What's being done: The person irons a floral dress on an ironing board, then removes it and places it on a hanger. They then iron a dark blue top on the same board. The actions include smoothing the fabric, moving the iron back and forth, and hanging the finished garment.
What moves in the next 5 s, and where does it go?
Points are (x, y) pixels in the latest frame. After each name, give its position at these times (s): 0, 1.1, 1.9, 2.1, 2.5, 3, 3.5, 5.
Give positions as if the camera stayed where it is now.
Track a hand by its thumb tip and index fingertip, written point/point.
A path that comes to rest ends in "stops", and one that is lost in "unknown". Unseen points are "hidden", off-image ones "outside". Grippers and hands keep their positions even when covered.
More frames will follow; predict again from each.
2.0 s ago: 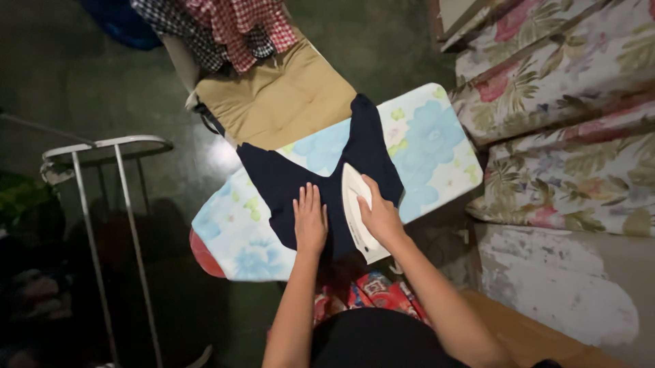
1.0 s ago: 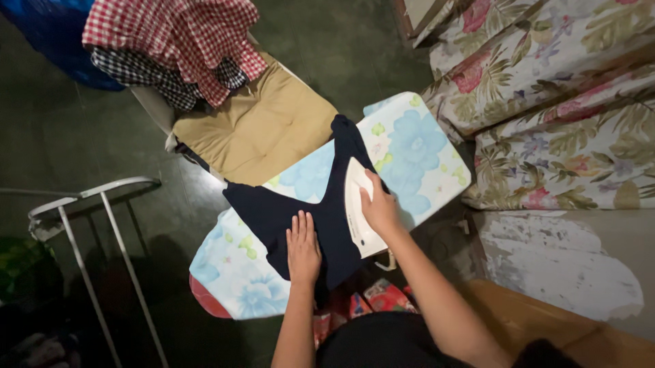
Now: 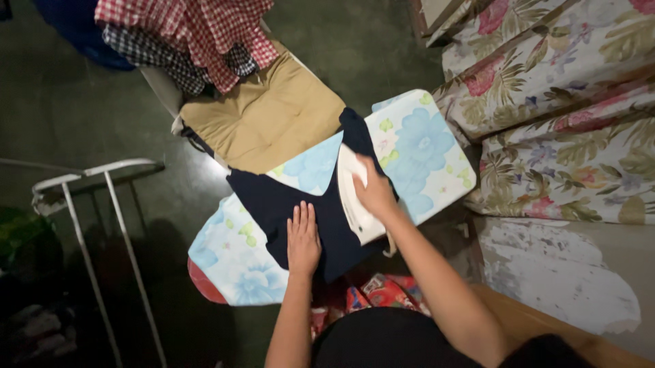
white clothes iron: (357, 196) (323, 239) (329, 263) (318, 263) (315, 264) (332, 248) (365, 246) (397, 231)
left hand: (313, 225)/(309, 204) (277, 247)/(270, 246) (256, 278)/(255, 273) (259, 283)/(258, 278) (266, 281)/(265, 276) (304, 271)/(298, 259) (323, 261)/(309, 243) (321, 258)/(307, 239)
right hand: (353, 170)/(358, 148) (314, 231)/(306, 209) (316, 274)/(300, 256) (312, 273)/(297, 256) (306, 273)/(293, 256) (332, 245)/(326, 223) (365, 237)/(366, 214) (396, 221)/(403, 202)

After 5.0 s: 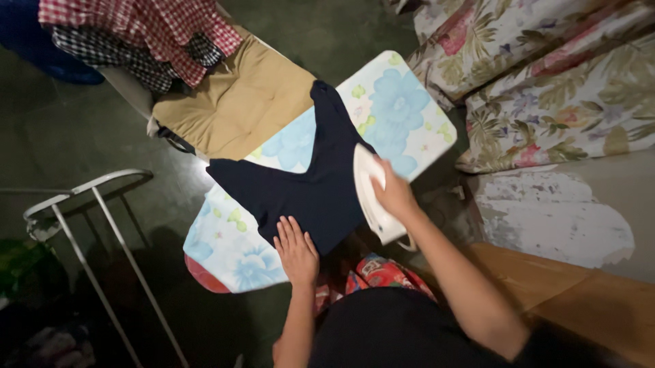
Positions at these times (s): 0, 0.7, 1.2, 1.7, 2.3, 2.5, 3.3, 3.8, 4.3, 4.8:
white clothes iron: (375, 195) (342, 156) (351, 217) (273, 204) (281, 217) (283, 222) (306, 240) (312, 221) (342, 219) (351, 205)
left hand: (305, 234)/(289, 219) (307, 234)/(292, 218) (309, 235)/(294, 219) (271, 233)/(263, 234) (263, 233)/(267, 232) (256, 245)/(259, 241) (258, 267)/(257, 262) (286, 249)/(282, 240) (317, 235)/(296, 220) (317, 234)/(296, 218)
right hand: (372, 185)/(376, 166) (335, 140)/(339, 119) (345, 211)/(337, 190) (260, 198)/(251, 178) (261, 212)/(250, 193) (280, 221)/(269, 203) (303, 251)/(289, 235) (312, 218)/(304, 198) (339, 211)/(336, 189) (347, 192)/(349, 170)

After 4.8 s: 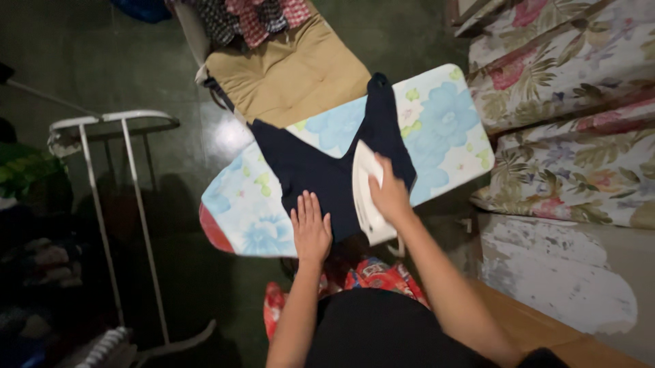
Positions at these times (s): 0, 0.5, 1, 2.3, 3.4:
white clothes iron: (370, 194) (379, 189) (377, 182) (374, 191) (385, 225)
left hand: (327, 214)/(311, 194) (326, 215)/(310, 195) (326, 214)/(310, 194) (326, 214)/(311, 195) (284, 209)/(266, 203)
right hand: (371, 181)/(378, 160) (383, 168)/(392, 148) (379, 150)/(388, 129) (370, 173)/(372, 150) (380, 214)/(376, 192)

